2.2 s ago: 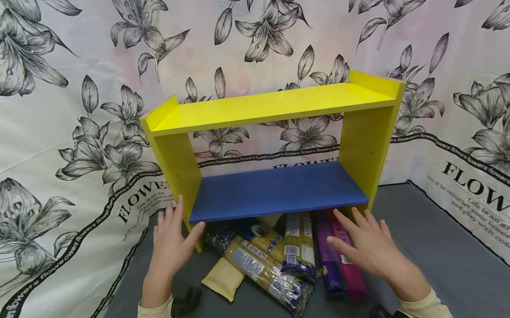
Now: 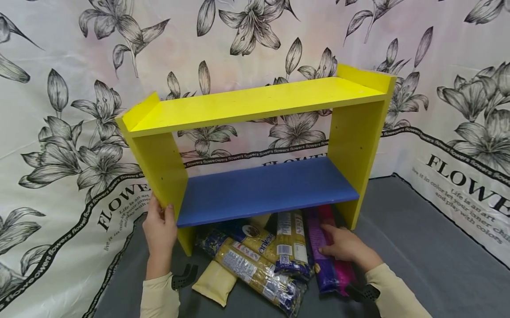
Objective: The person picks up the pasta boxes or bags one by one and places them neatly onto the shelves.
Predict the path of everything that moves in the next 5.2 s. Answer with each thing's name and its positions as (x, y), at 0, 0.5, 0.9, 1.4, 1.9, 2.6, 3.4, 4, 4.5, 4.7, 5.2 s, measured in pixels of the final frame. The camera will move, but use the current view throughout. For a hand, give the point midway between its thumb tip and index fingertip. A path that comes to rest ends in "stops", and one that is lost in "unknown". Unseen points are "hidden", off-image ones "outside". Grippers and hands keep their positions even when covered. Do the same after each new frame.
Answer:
pink and purple pasta bag: (328, 247) (328, 245) (333, 251) (354, 278) (352, 264) (347, 240) (305, 89) (243, 99) (244, 104) stops
right hand: (324, 236) (327, 236) (335, 243) (352, 270) unknown

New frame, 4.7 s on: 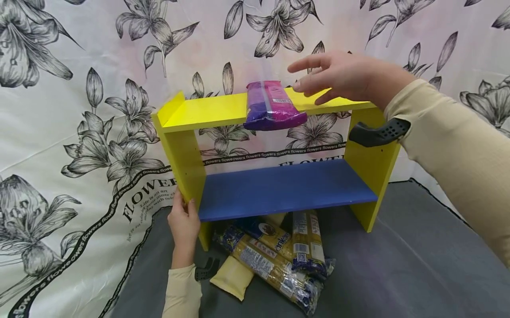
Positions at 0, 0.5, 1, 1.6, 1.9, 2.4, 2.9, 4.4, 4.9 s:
pink and purple pasta bag: (271, 103) (268, 104) (229, 106) (183, 111) stops
right hand: (293, 77) (272, 111) (231, 116) (181, 123) (185, 122) (271, 136) (338, 178) (330, 226) (317, 223)

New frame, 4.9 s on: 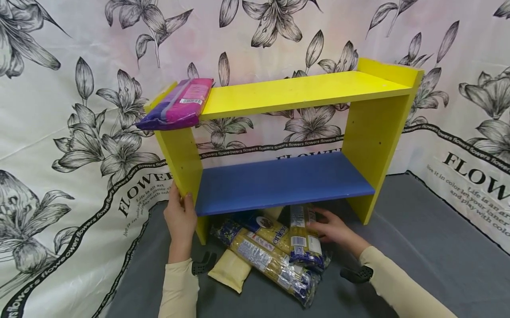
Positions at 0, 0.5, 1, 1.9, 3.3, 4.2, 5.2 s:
clear spaghetti bag with blue patterned ends: (304, 230) (304, 229) (307, 231) (348, 269) (338, 176) (330, 88) (307, 93)
right hand: (314, 216) (310, 217) (311, 218) (342, 254) (351, 172) (340, 65) (311, 82)

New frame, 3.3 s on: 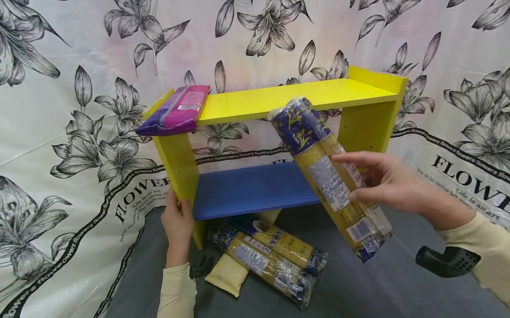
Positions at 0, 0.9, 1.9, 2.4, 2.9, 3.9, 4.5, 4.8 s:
clear spaghetti bag with blue patterned ends: (331, 178) (322, 95) (301, 100) (289, 101) (242, 105) (228, 104) stops
right hand: (343, 174) (331, 74) (303, 89) (285, 104) (240, 110) (243, 108) (326, 141) (340, 171)

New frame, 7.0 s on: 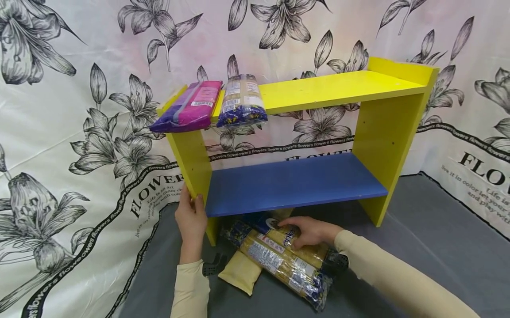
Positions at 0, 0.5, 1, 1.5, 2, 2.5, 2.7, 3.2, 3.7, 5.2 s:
Ankara spaghetti bag with navy top: (292, 238) (297, 244) (326, 259) (348, 274) (370, 264) (386, 221) (392, 193) (392, 118) (348, 65) (292, 91)
right hand: (288, 235) (294, 239) (319, 251) (343, 265) (364, 253) (391, 213) (400, 190) (402, 118) (355, 54) (295, 72)

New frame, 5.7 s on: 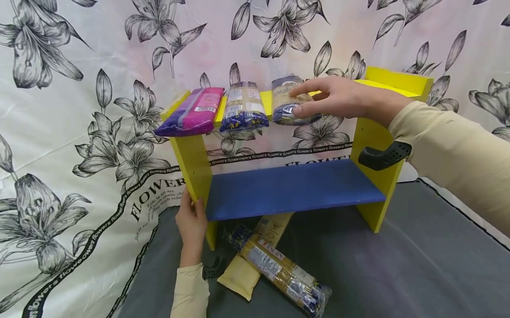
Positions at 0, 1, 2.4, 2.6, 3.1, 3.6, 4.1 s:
right hand: (294, 103) (296, 102) (370, 211) (355, 231) (311, 249) (282, 254) (276, 261)

